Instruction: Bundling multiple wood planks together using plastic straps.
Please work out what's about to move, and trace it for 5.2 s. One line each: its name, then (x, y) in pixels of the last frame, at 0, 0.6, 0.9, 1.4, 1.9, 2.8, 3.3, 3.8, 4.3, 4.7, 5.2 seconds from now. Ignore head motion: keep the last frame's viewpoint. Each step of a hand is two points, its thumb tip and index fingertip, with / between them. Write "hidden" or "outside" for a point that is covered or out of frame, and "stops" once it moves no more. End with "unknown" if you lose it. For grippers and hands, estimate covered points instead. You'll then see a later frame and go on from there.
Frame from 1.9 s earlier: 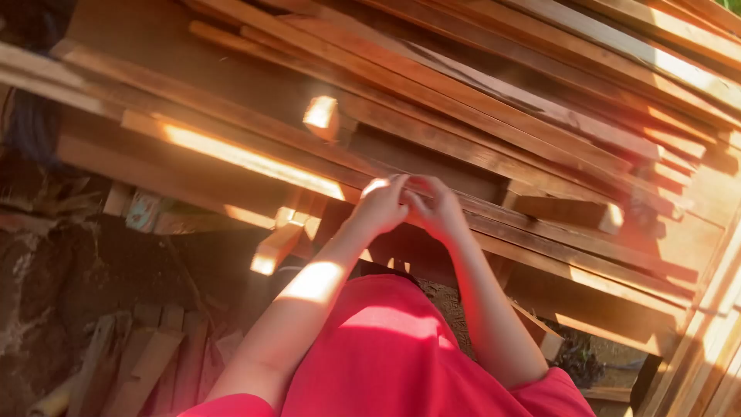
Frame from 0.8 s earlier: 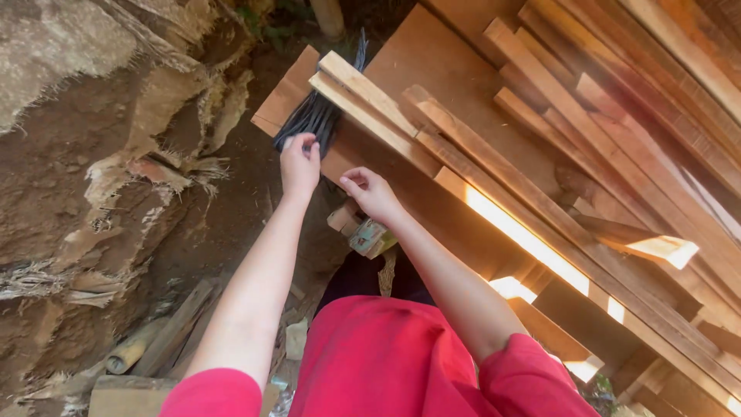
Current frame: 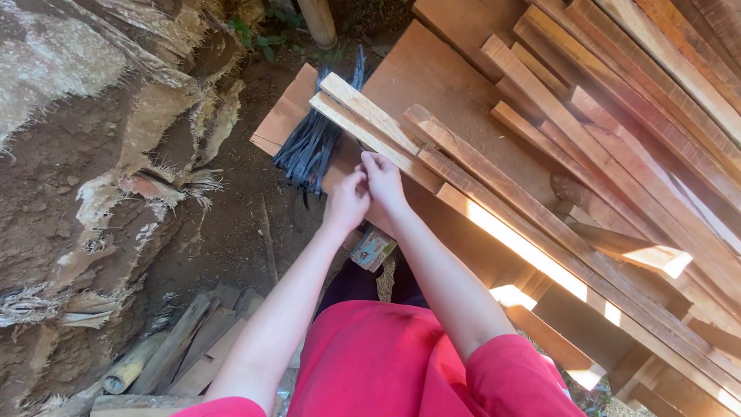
black plastic strap: (354, 171) (460, 216) (523, 269) (549, 282) (537, 277) (530, 280) (532, 275) (550, 270) (562, 259) (547, 260) (540, 260)
left hand: (368, 191)/(369, 183) (416, 230)/(415, 225) (470, 235)/(466, 230) (478, 246)/(449, 235) (450, 239)/(453, 232) (444, 277)/(437, 270) (464, 284)/(450, 281) (540, 311)/(519, 327) (595, 256)/(571, 265) (602, 224)/(562, 231) (567, 242)/(536, 235)
right hand: (365, 154)/(362, 156) (440, 189)/(432, 193) (526, 207)/(520, 196) (550, 221)/(543, 220) (536, 215)/(528, 215) (524, 223)/(522, 223) (569, 238)/(549, 221) (564, 223)/(547, 220) (572, 234)/(561, 220) (546, 252)/(543, 250) (549, 242)/(545, 258)

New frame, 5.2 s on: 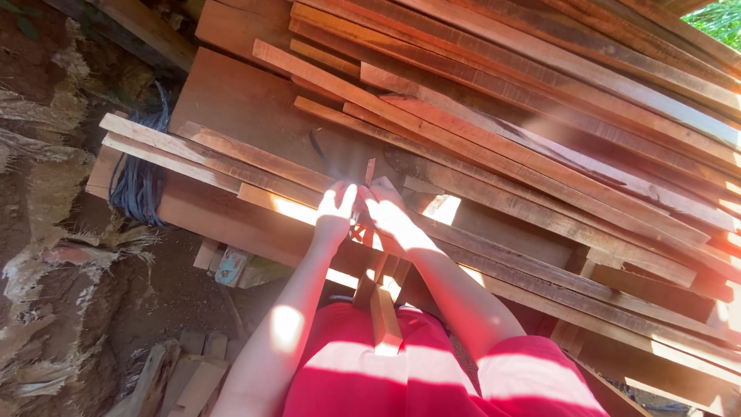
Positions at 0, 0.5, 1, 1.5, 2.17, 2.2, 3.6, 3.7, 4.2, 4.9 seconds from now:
black plastic strap: (353, 212) (356, 208) (352, 208) (357, 209) (356, 201) (356, 202) (361, 197) (358, 200) (357, 204) (352, 206)
left hand: (357, 186)/(345, 188) (366, 204)/(360, 194) (362, 192)/(356, 197) (359, 190)/(351, 195) (362, 152)/(361, 175) (364, 152)/(363, 175) (352, 132)/(359, 155) (360, 130)/(368, 154) (352, 187)/(354, 221) (356, 231)/(355, 248)
right hand: (359, 191)/(368, 208) (359, 182)/(365, 201) (366, 196)/(356, 189) (364, 207)/(359, 189) (370, 176)/(368, 183) (370, 176)/(369, 182) (366, 177)/(364, 189) (366, 180)/(364, 189) (356, 189)/(350, 199) (355, 169)/(354, 176)

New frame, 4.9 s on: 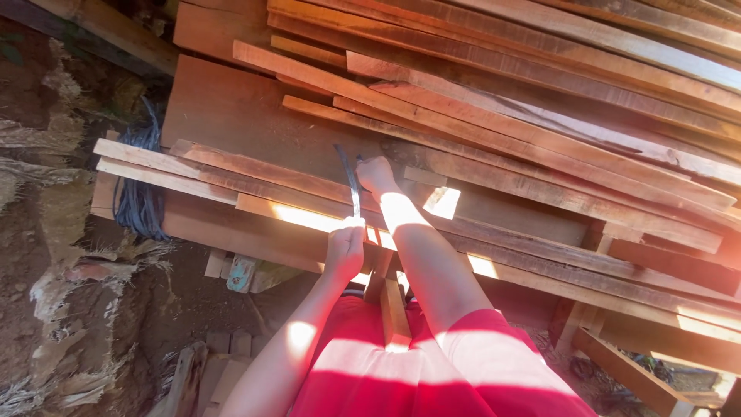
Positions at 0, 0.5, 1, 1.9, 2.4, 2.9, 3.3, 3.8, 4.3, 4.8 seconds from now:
black plastic strap: (355, 203) (360, 190) (360, 190) (365, 191) (362, 190) (361, 185) (361, 191) stops
left hand: (359, 229)/(359, 247) (353, 191)/(347, 198) (366, 194)/(354, 209) (364, 204)/(361, 209) (364, 193)/(364, 215) (357, 185)/(359, 191) (358, 198)/(360, 213) (360, 194)/(358, 208) stops
right hand: (357, 164)/(357, 171) (369, 153)/(361, 164) (358, 158)/(355, 166) (363, 177)/(371, 178) (365, 177)/(366, 180) (364, 175)/(365, 180) (363, 177)/(362, 179) (369, 172)/(367, 178) (369, 184)/(367, 180) (363, 180)/(362, 185)

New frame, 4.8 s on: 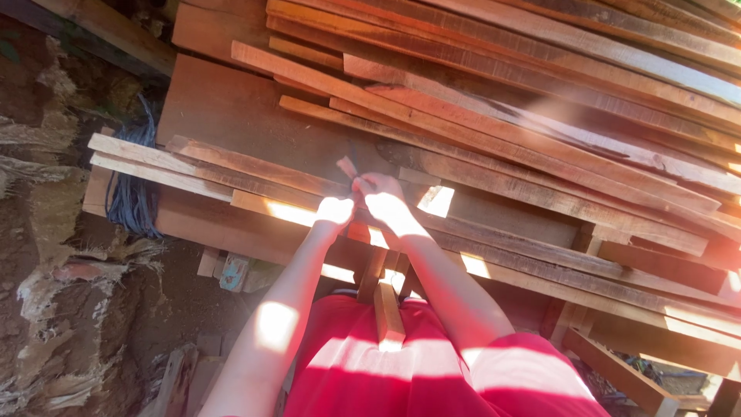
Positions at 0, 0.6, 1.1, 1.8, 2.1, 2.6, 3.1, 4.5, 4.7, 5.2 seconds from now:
left hand: (356, 192)/(354, 213) (356, 201)/(349, 216) (353, 198)/(349, 217) (312, 123)/(328, 138) (342, 105)/(355, 125) (342, 181)/(340, 179) (353, 179)/(349, 181) (355, 177)/(348, 182) (354, 173)/(344, 180) (351, 161)/(349, 162)
right hand: (355, 182)/(355, 187) (358, 172)/(354, 178) (356, 165)/(351, 173) (353, 168)/(355, 175) (346, 176)/(345, 183) (351, 170)/(348, 179) (352, 169)/(349, 179) (351, 190)/(356, 185) (354, 189)/(359, 188) (354, 206)/(362, 210)

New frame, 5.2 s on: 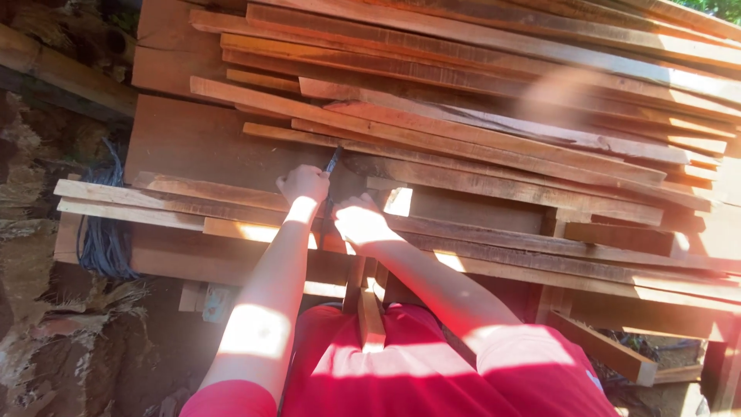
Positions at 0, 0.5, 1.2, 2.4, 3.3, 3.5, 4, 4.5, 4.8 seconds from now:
black plastic strap: (326, 206) (327, 200) (329, 205) (335, 206) (338, 202) (340, 198) (342, 207) (340, 213) (320, 215)
left hand: (328, 175)/(327, 177) (324, 167)/(318, 170) (326, 165)/(318, 170) (339, 201)/(333, 204) (340, 193)/(335, 199) (341, 191)/(336, 195) (335, 193)/(331, 196) (314, 194)/(316, 190) (183, 237)/(187, 229)
right hand: (335, 218)/(343, 221) (342, 193)/(338, 198) (340, 218)/(347, 219) (336, 184)/(338, 186) (335, 176)/(336, 184) (338, 180)/(342, 184) (332, 177)/(337, 175) (327, 170)/(335, 162) (228, 185)/(224, 183)

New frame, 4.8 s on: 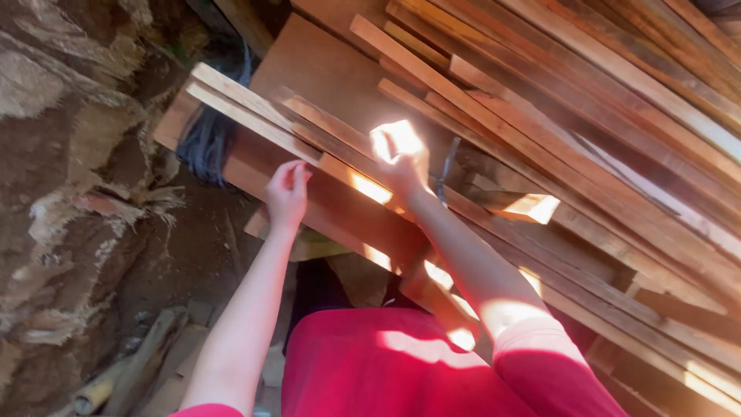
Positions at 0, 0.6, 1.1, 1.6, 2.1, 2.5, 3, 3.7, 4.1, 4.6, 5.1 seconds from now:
black plastic strap: hidden hidden (271, 172) (320, 224) (328, 189) (412, 233) (555, 337) (503, 345) (486, 335) (517, 333) (534, 287)
left hand: (301, 168)/(306, 162) (243, 167)/(236, 163) (266, 182)/(265, 181) (261, 175)/(264, 178) (293, 169)/(314, 183) (414, 219)/(418, 205) (501, 290)/(488, 290) (526, 352)/(515, 341) (492, 345)/(495, 355) (541, 330)/(533, 335) (557, 280)/(536, 278)
right hand: (376, 138)/(374, 136) (255, 170)/(255, 169) (275, 157)/(284, 160) (309, 180)/(299, 189) (334, 198)/(322, 192) (409, 249)/(405, 234) (567, 353)/(558, 325) (515, 375)/(507, 368) (505, 350)/(498, 340) (509, 329)/(495, 320) (510, 314)/(501, 309)

